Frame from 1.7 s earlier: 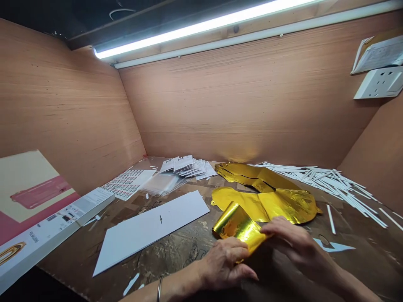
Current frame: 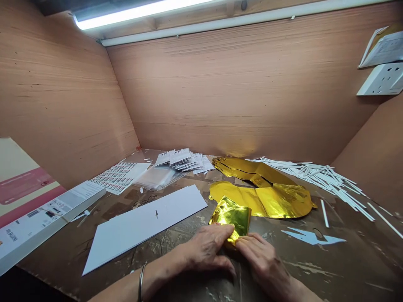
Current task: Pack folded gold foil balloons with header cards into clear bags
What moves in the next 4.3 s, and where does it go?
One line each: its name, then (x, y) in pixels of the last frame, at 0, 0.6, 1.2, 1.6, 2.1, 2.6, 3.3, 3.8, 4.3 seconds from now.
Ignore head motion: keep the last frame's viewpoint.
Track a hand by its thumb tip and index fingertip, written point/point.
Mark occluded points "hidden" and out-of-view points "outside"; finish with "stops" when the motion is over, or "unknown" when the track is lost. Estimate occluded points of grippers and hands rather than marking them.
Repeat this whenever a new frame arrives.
folded gold foil balloon: (230, 219) (236, 218) (244, 222) (240, 231) (238, 237) (242, 239) (226, 232) (224, 235) hidden
white printed header card: (150, 221) (150, 221) (150, 221) (150, 221) (155, 217) (154, 216) (203, 233) (210, 236) (229, 244)
left hand: (236, 271)/(237, 232) (227, 212)/(227, 205) (233, 226)/(233, 219) (225, 224)/(228, 223) (170, 230)/(167, 208) (165, 219)/(159, 221) (180, 215)/(161, 197) (186, 208)/(189, 198) (233, 284)/(229, 233)
right hand: (245, 252)/(234, 248) (246, 222)/(247, 221) (250, 222)/(250, 217) (250, 236)/(250, 239) (250, 231)/(259, 242) (251, 233)/(260, 243) (236, 230)/(241, 233) (239, 231)/(244, 234) (237, 226)/(244, 234)

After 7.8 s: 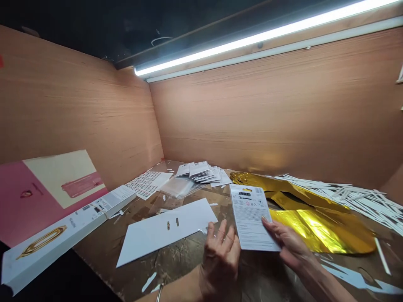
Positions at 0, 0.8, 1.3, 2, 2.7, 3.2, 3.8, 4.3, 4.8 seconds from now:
white printed header card: (253, 218) (266, 206) (316, 242) (310, 265) (242, 280) (242, 267) (253, 257) (247, 246) (246, 239)
clear plastic bag: hidden (229, 231) (221, 225) (202, 232) (211, 227) (220, 215) (250, 225) (249, 218) (248, 227)
left hand: (238, 245)/(243, 234) (240, 239)/(239, 244) (229, 232)/(227, 235) (208, 223)/(203, 228) (203, 228)/(204, 241) (212, 229)/(212, 240) (240, 241)/(245, 239) (237, 234)/(243, 226) (240, 254)/(244, 246)
right hand: (261, 220)/(259, 219) (279, 204)/(272, 200) (327, 239)/(323, 237) (321, 260)/(316, 257) (250, 267)/(250, 273) (253, 253)/(247, 259) (278, 246)/(274, 245) (265, 233)/(258, 226) (259, 249)/(255, 253)

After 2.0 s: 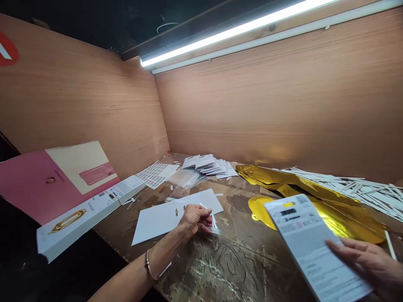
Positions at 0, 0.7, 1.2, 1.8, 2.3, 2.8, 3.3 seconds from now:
white printed header card: (313, 249) (246, 260) (247, 248) (257, 238) (252, 229) (251, 224) (252, 221)
clear plastic bag: (208, 218) (217, 213) (226, 202) (255, 210) (255, 204) (252, 213) (252, 219)
left hand: (214, 209)/(209, 214) (210, 214)/(210, 225) (218, 214)/(218, 224) (245, 224)/(250, 223) (242, 218)/(248, 212) (245, 236)/(249, 230) (238, 228)/(245, 230)
right hand: (325, 245)/(319, 242) (253, 248)/(254, 254) (257, 237)/(252, 241) (282, 229)/(278, 229) (270, 218)/(263, 213) (263, 234)/(259, 238) (261, 235)/(253, 237)

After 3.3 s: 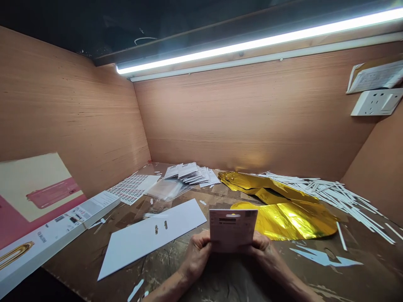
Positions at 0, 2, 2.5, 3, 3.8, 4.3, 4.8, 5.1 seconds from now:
white printed header card: (232, 231) (232, 214) (240, 209) (243, 212) (239, 220) (236, 229) stops
clear plastic bag: (232, 228) (234, 218) (240, 212) (244, 215) (241, 226) (238, 238) (237, 237) (239, 240)
left hand: (219, 240)/(227, 241) (231, 234)/(232, 233) (236, 221)/(235, 223) (242, 226)/(238, 228) (244, 244)/(243, 244) (249, 237)/(244, 218) unknown

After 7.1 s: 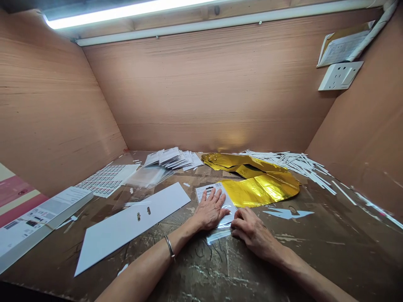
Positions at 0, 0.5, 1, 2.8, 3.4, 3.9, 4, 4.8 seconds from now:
left hand: (230, 211)/(226, 196) (224, 217)/(226, 205) (223, 222)/(226, 209) stops
right hand: (234, 228)/(232, 230) (238, 227)/(233, 231) (236, 224)/(231, 228) (260, 228)/(253, 224) (268, 236)/(261, 220) outside outside unknown

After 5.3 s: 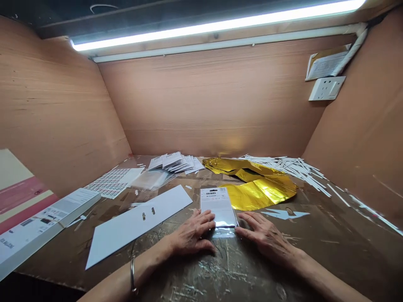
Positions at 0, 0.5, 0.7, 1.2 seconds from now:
left hand: (216, 249)/(220, 226) (212, 218)/(213, 226) (215, 225)/(211, 228) (210, 225)/(209, 228)
right hand: (248, 229)/(237, 228) (235, 215)/(238, 223) (236, 212)/(239, 220) (230, 212)/(233, 210)

